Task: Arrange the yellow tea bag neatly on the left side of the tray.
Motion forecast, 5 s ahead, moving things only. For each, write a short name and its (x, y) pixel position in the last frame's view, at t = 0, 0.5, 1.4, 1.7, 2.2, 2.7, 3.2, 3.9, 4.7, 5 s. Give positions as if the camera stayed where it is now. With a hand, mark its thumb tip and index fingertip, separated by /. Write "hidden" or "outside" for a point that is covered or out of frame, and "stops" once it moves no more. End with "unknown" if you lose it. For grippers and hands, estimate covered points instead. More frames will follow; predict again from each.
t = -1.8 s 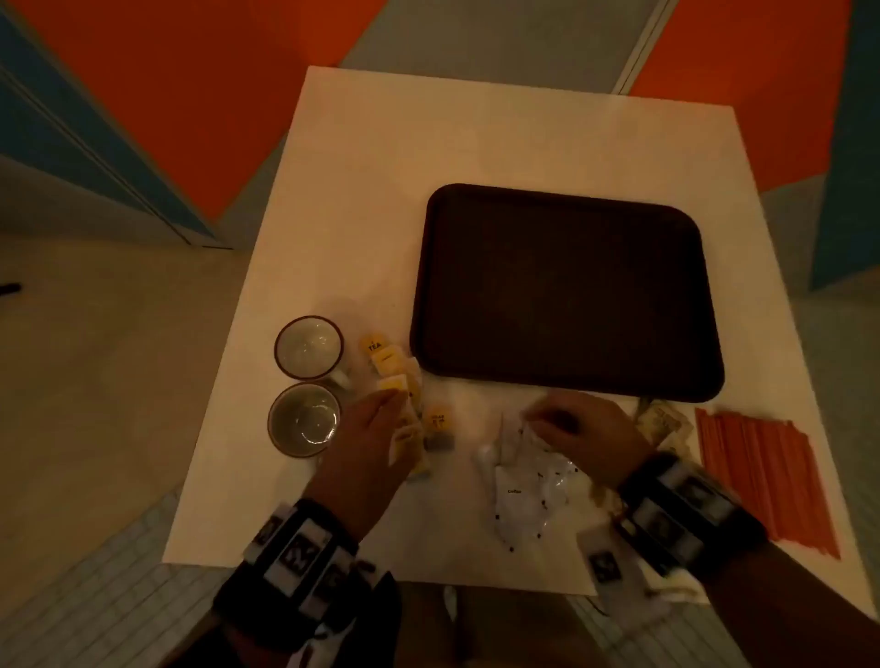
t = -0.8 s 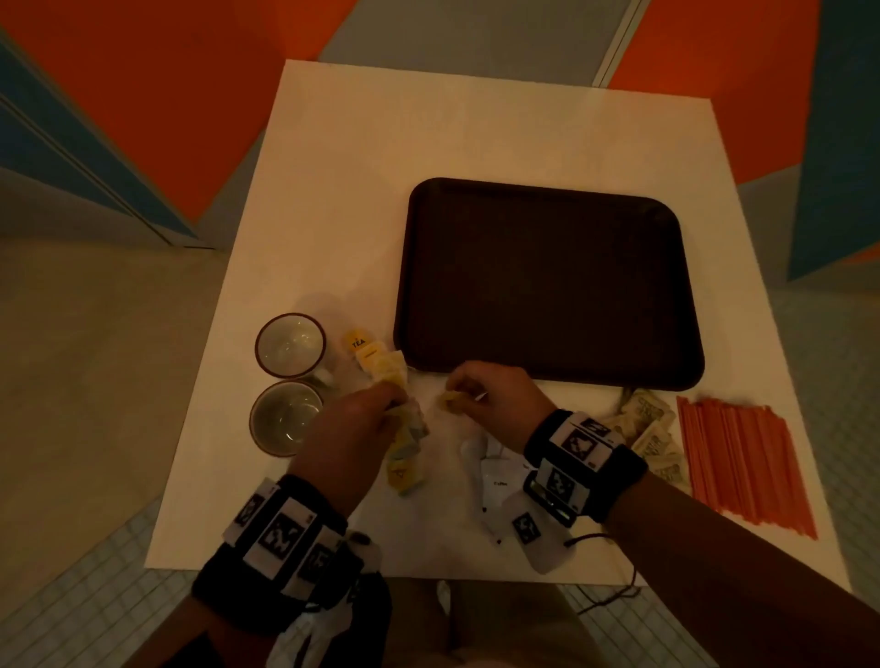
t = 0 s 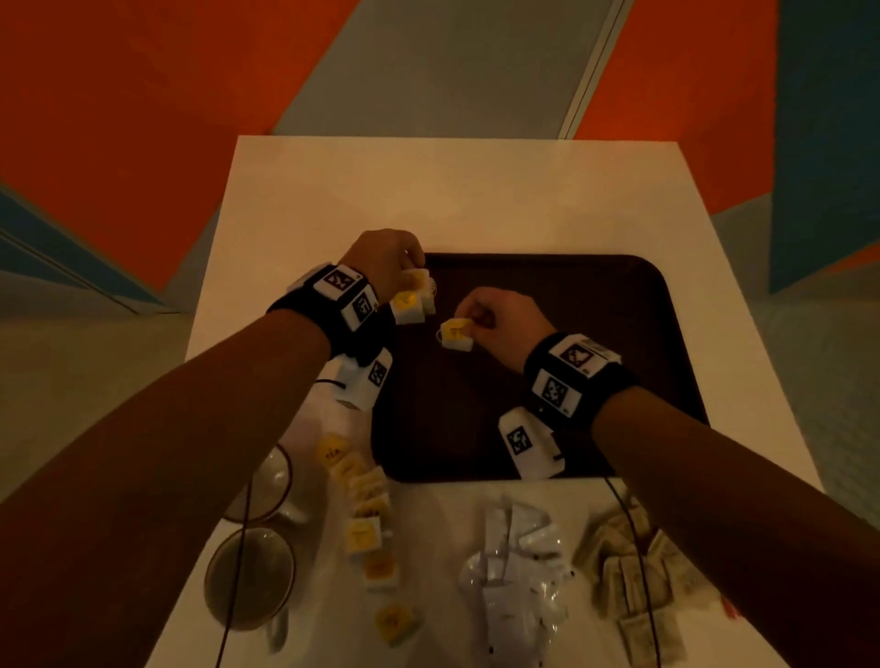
bunch of yellow tea bags: (413, 296) (417, 272) (425, 268) (413, 270) (410, 272) (408, 279) stops
yellow tea bag: (457, 333) (420, 298) (412, 303) (407, 315) (409, 319) (409, 319) (409, 319) (409, 319) (409, 326) (408, 335)
left hand: (418, 278)/(418, 264) (434, 257)/(430, 248) (398, 303)/(400, 281) (397, 308)/(395, 307) (398, 286)/(393, 279) (395, 297)/(390, 278) (394, 301)/(391, 271) (389, 282)/(388, 262) (384, 310)/(393, 297) (396, 323)/(395, 320)
right hand: (464, 323)/(457, 317) (423, 291)/(421, 283) (436, 303)/(441, 267) (416, 298)/(416, 281) (435, 289)/(414, 272) (462, 279)/(437, 277) (438, 284)/(411, 280) (437, 298)/(416, 285) (419, 321)/(414, 315) (415, 326)/(419, 315)

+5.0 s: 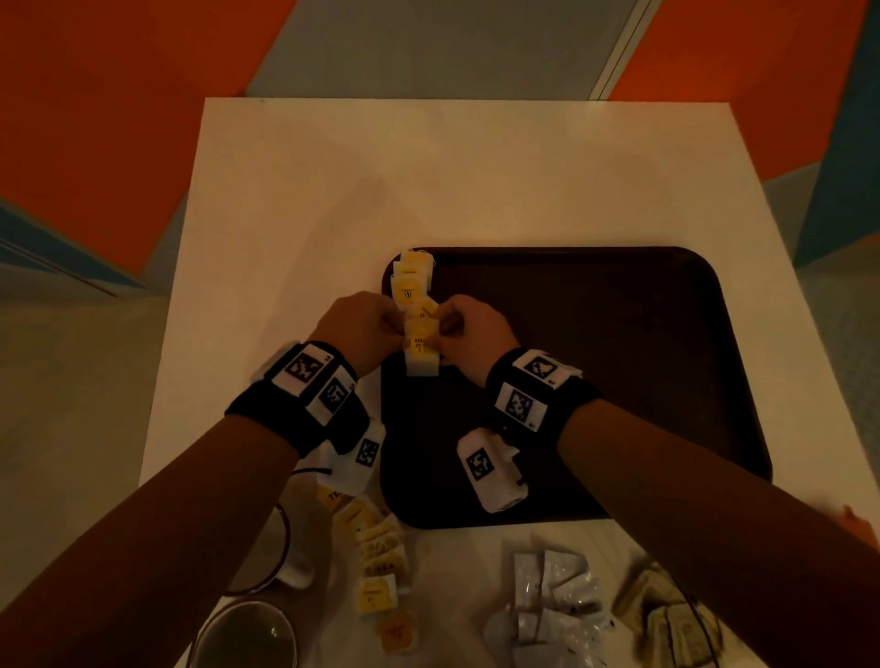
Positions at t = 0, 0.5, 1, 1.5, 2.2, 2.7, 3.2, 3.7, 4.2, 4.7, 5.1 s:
bunch of yellow tea bags: (377, 539) (377, 539) (377, 539) (377, 539) (377, 539) (377, 539) (377, 539) (377, 539) (379, 532) (439, 552) (466, 543)
yellow tea bag: (377, 594) (377, 594) (377, 594) (377, 594) (377, 594) (377, 594) (377, 594) (377, 594) (378, 590) (379, 568) (380, 548)
left hand: (407, 336)/(405, 331) (400, 320)/(399, 312) (401, 313)/(398, 303) (394, 316)/(394, 305) (391, 306)/(391, 295) (397, 307)/(388, 289) (391, 293)/(390, 277) (393, 316)/(399, 299) (388, 609)/(394, 549) (400, 584)/(404, 549) (370, 517)/(361, 471)
right hand: (428, 338)/(433, 324) (434, 331)/(414, 307) (439, 331)/(422, 297) (429, 346)/(421, 338) (431, 345)/(420, 324) (443, 328)/(423, 303) (441, 305)/(423, 267) (472, 356)/(448, 327) (381, 561)/(362, 509) (452, 540)/(441, 526) (479, 534)/(471, 518)

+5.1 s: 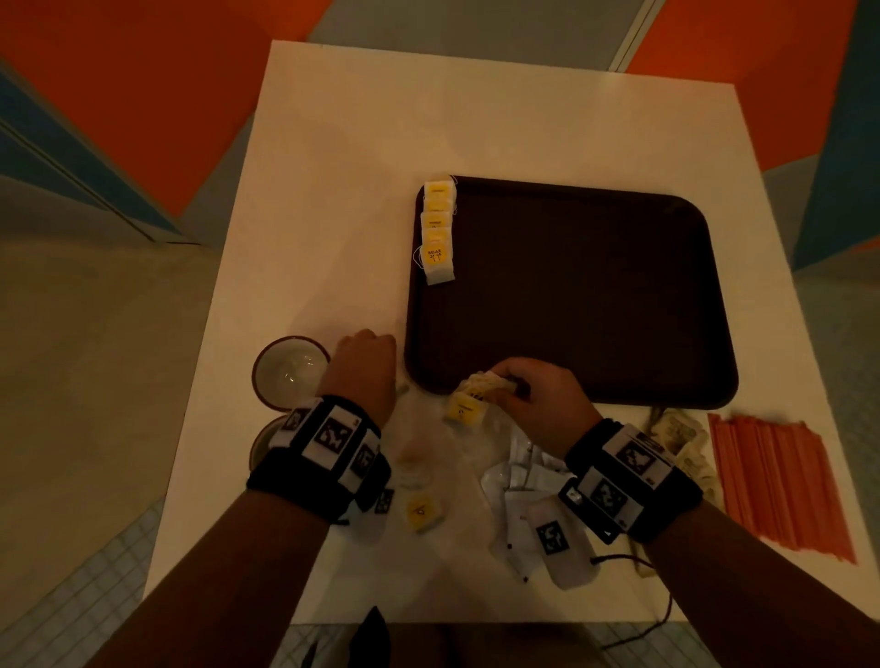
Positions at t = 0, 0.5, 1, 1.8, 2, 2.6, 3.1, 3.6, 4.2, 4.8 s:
bunch of yellow tea bags: (474, 395) (498, 387) (454, 315) (437, 312) (435, 321) (436, 318) (439, 323) stops
yellow tea bag: (405, 391) (409, 366) (444, 275) (440, 259) stops
left hand: (396, 374)/(390, 342) (405, 351)/(411, 353) (440, 269)/(446, 261) (433, 315)/(432, 275) (431, 325)/(426, 317) (427, 328)/(427, 303) (430, 339)/(427, 283) (419, 320)/(419, 286) (428, 306)/(418, 271) (426, 295)/(420, 293)
right hand: (487, 386)/(481, 377) (512, 377)/(506, 367) (466, 293)/(458, 292) (454, 292)/(442, 278) (452, 297)/(442, 290) (459, 342)/(444, 334) (465, 346)/(450, 343) (481, 336)/(455, 333) (476, 324)/(451, 307) (472, 325)/(450, 304)

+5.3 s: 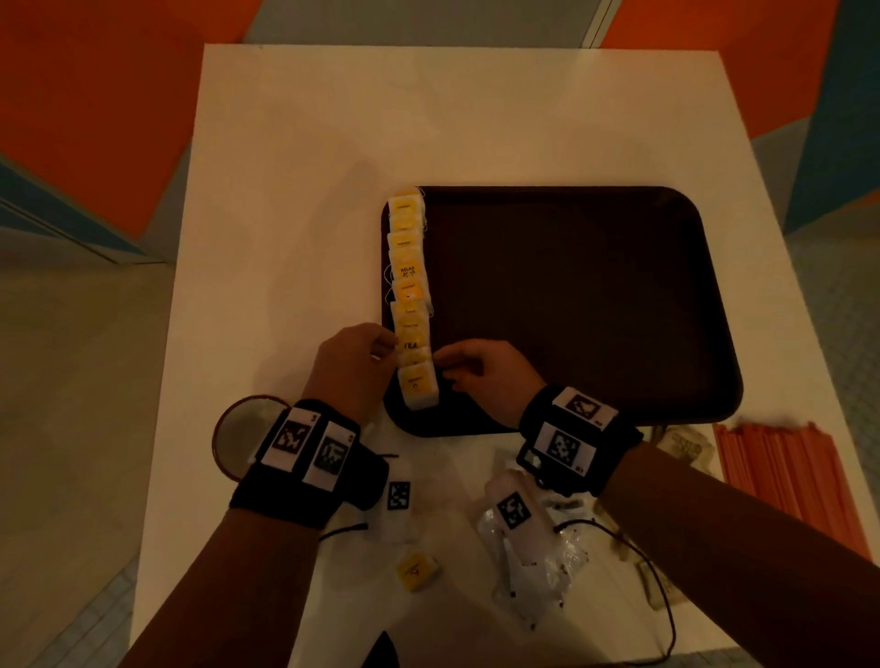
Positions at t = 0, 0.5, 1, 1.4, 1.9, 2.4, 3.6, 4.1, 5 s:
left hand: (393, 346)/(393, 335) (396, 343)/(398, 332) (396, 332)/(393, 310) (387, 314)/(381, 288) (402, 324)/(394, 306) (379, 318)/(382, 302) (397, 291)/(406, 261) (392, 270)/(409, 232) (365, 277)/(363, 236)
right hand: (458, 374)/(432, 360) (449, 385)/(419, 376) (427, 369)/(411, 336) (445, 356)/(418, 329) (454, 351)/(417, 325) (446, 345)/(425, 305) (413, 301)/(409, 259) (426, 287)/(420, 246) (414, 238)/(422, 199)

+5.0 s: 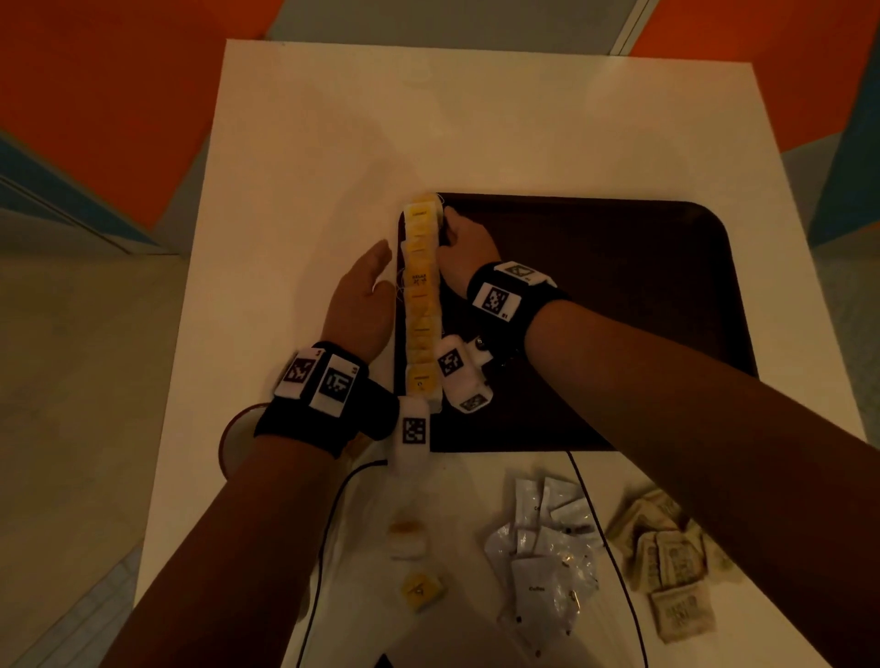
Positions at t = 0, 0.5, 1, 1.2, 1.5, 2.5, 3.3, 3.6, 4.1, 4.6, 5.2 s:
yellow tea bag: hidden hidden hidden hidden hidden hidden hidden hidden (392, 498) (373, 556) (389, 521)
left hand: (381, 285)/(380, 242) (387, 319)/(383, 280) (423, 393)/(413, 361) (428, 391)/(414, 359) (426, 389)/(412, 356) (383, 452)/(386, 408) (391, 461)/(379, 422) (401, 459)/(389, 433) (384, 487)/(397, 477) (364, 539)/(384, 525) (381, 500)/(392, 488)
right hand: (432, 246)/(441, 205) (465, 272)/(453, 244) (464, 408)/(425, 400) (468, 409)/(433, 405) (464, 398)/(430, 395) (413, 550)/(408, 536) (416, 543)/(399, 508) (436, 525)/(425, 520) (397, 569)/(393, 537) (420, 532)/(418, 519) (432, 617)/(430, 603)

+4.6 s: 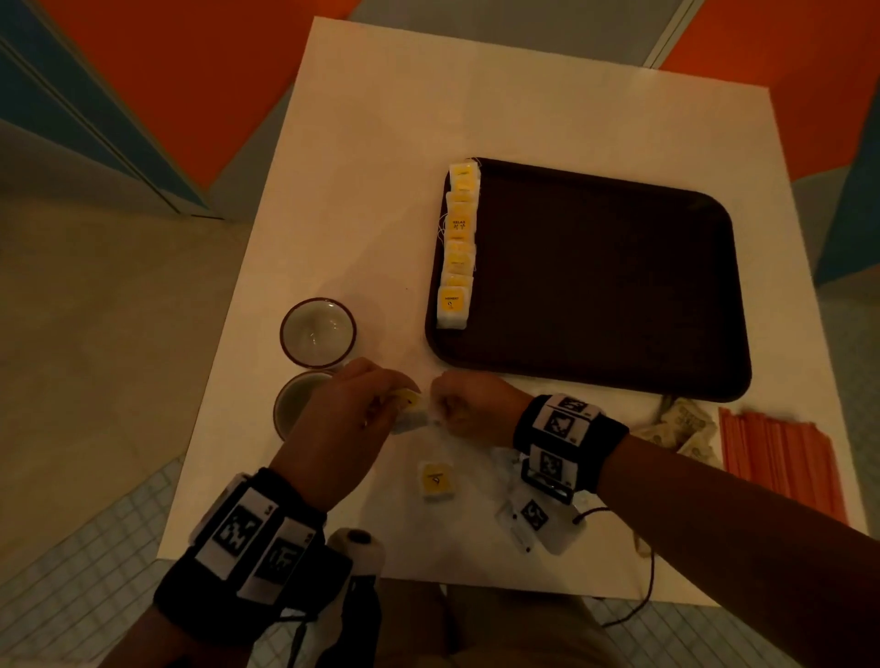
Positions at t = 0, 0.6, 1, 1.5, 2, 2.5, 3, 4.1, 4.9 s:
yellow tea bag: (408, 408) (423, 388) (461, 311) (463, 287) (462, 288) (465, 285) (465, 285) (458, 287) (457, 286)
yellow tea bag: (436, 479) (432, 484) (463, 401) (457, 339) (455, 339) (460, 333) (457, 337) (460, 331) (462, 327)
left hand: (402, 395)/(419, 388) (418, 370)/(427, 364) (461, 296)/(464, 291) (434, 297)/(447, 282) (449, 318)/(449, 303) (443, 311)/(450, 300) (445, 309)/(451, 300) (441, 294)/(445, 277) (445, 294)/(444, 289)
right hand: (439, 426)/(438, 417) (442, 494)/(442, 484) (478, 390)/(464, 374) (466, 324)/(461, 310) (469, 337)/(473, 330) (459, 337)/(471, 312) (469, 330)/(467, 319) (479, 313)/(468, 276) (475, 317)/(470, 307)

